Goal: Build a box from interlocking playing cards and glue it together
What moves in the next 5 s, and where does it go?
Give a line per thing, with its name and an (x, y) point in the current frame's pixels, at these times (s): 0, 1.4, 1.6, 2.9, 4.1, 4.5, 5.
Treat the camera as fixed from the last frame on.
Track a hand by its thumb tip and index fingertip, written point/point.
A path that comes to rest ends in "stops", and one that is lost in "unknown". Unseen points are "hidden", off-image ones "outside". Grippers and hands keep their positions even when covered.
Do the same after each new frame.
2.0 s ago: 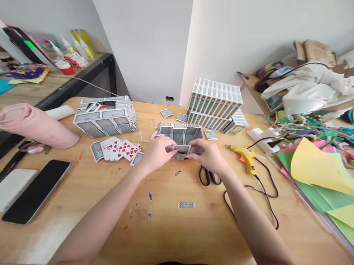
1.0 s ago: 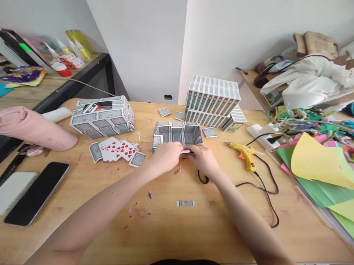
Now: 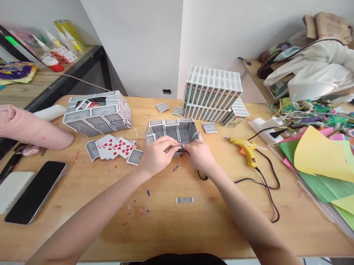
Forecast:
left hand: (178, 148)/(180, 149) (170, 149)/(171, 151) (170, 149)/(171, 150) (169, 150)/(169, 149) stops
right hand: (186, 151)/(187, 155) (186, 149)/(182, 151) stops

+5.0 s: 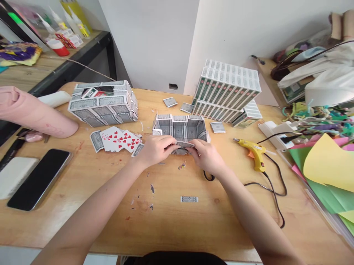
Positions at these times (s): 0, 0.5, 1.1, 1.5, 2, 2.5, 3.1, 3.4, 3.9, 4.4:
left hand: (179, 147)/(175, 147) (177, 148)/(182, 140) (185, 156)/(183, 157) (184, 153)/(183, 155) (182, 154)/(183, 155) (182, 156)/(185, 160) (182, 156)/(182, 159) (183, 154)/(186, 154) (170, 148)/(174, 143) (171, 145)/(176, 147)
right hand: (190, 149)/(188, 149) (192, 147)/(191, 151) (198, 155)/(185, 153) (191, 146)/(184, 147) (191, 146)/(188, 149) (190, 146)/(188, 150) (189, 146)/(186, 150) (188, 147)/(187, 151) stops

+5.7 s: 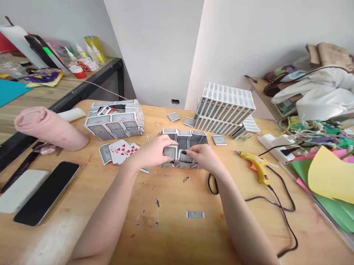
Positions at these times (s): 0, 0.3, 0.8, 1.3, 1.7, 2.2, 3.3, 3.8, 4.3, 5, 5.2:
left hand: (172, 158)/(179, 147) (173, 159)/(175, 152) (172, 158)/(171, 154) (173, 157)/(173, 154) (173, 156)/(173, 152) (173, 156)/(175, 150) (174, 154)/(177, 143) (175, 156)/(179, 146) (175, 160)/(177, 151) (175, 156)/(179, 141) (169, 155)/(177, 139)
right hand: (185, 152)/(191, 160) (188, 160)/(187, 161) (187, 153)/(190, 157) (185, 149)/(186, 151) (184, 151)/(189, 155) (184, 148)/(188, 154) (185, 147)/(186, 151) (185, 147)/(187, 152) (187, 149)/(187, 153) (185, 146)/(186, 150) (185, 146)/(186, 150)

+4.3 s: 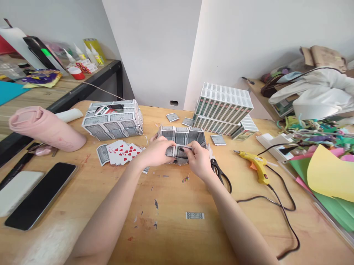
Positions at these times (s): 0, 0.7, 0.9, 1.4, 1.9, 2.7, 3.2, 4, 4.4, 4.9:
left hand: (174, 160)/(176, 150) (174, 156)/(178, 140) (168, 155)/(176, 139) (169, 155)/(172, 144) (170, 155)/(171, 145) (168, 154)/(170, 146) (169, 154)/(170, 148) (181, 152)/(181, 156) (183, 154)/(186, 156) (177, 154)/(183, 158)
right hand: (185, 148)/(186, 152) (184, 146)/(185, 150) (184, 146)/(185, 149) (184, 146)/(185, 149) (184, 146)/(186, 150) (183, 154)/(183, 147) (184, 152)/(184, 145) (184, 151)/(186, 151) (191, 143)/(186, 141) (193, 156)/(190, 162)

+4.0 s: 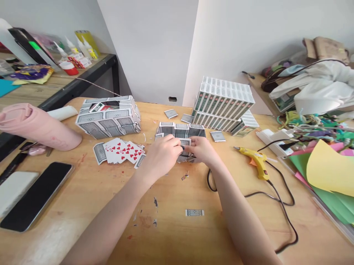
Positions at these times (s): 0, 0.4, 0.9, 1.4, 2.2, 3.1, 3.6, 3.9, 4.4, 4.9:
small cut playing-card panel: (185, 145) (184, 149) (183, 154) (183, 154) (181, 155) (176, 153) (175, 154) (177, 155) (182, 154) (182, 154)
left hand: (180, 150)/(180, 154) (182, 152)/(185, 153) (176, 152)/(182, 155) (177, 149)/(180, 154) (168, 151)/(172, 147) (167, 149)/(169, 153) (166, 151)/(167, 158) (162, 151)/(171, 146) (137, 160)/(138, 152) (127, 158)/(133, 152)
right hand: (183, 148)/(185, 149) (190, 140)/(185, 138) (193, 154)/(190, 159) (192, 153)/(188, 157) (190, 153)/(184, 155) (188, 152)/(183, 152) (188, 155)/(178, 153) (187, 155)/(179, 153) (197, 147)/(192, 143) (206, 146)/(201, 146)

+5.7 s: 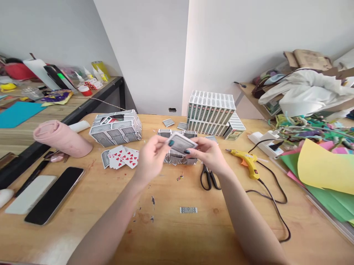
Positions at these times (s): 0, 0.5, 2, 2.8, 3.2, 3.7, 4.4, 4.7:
whole playing card with gray back: (182, 144) (213, 131) (199, 138) (192, 154) (191, 157) (194, 154) (196, 158) (194, 157)
left hand: (168, 143)/(167, 143) (178, 155)/(184, 156) (185, 158)/(184, 156) (179, 160)/(183, 157) stops
right hand: (189, 150)/(187, 145) (211, 136)/(214, 136) (202, 141)/(202, 138) (202, 156)/(198, 157) (204, 156)/(200, 161) (200, 157)/(196, 159) (195, 159)/(194, 163) (194, 158)/(195, 164)

